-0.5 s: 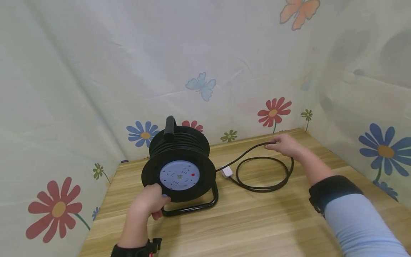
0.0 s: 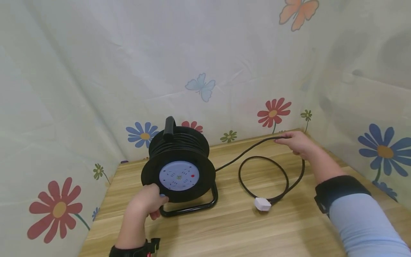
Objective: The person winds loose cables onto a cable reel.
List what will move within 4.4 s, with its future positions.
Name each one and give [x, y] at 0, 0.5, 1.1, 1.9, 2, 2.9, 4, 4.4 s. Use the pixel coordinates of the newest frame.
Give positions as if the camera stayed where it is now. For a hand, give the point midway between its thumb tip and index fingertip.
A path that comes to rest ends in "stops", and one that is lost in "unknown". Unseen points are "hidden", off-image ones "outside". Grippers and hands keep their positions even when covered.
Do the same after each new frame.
black cable with white plug: [275, 162] [277, 162] [278, 165] [276, 165] [274, 165] [267, 173] [259, 173] [255, 171]
left hand: [169, 202] [169, 202] [164, 199] [158, 197] [157, 196] [155, 184] [165, 166] [174, 161]
right hand: [277, 140] [278, 141] [274, 144] [266, 148] [264, 148] [250, 151] [228, 157] [224, 162]

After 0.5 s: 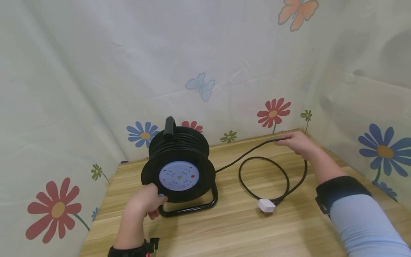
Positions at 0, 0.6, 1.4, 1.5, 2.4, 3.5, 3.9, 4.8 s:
black cable with white plug: [276, 162] [278, 165] [275, 165] [273, 165] [266, 173] [258, 173] [254, 171] [260, 178]
left hand: [167, 201] [163, 198] [156, 195] [155, 195] [154, 183] [163, 165] [173, 160] [177, 162]
right hand: [277, 141] [273, 144] [265, 147] [263, 148] [249, 151] [227, 156] [223, 161] [223, 165]

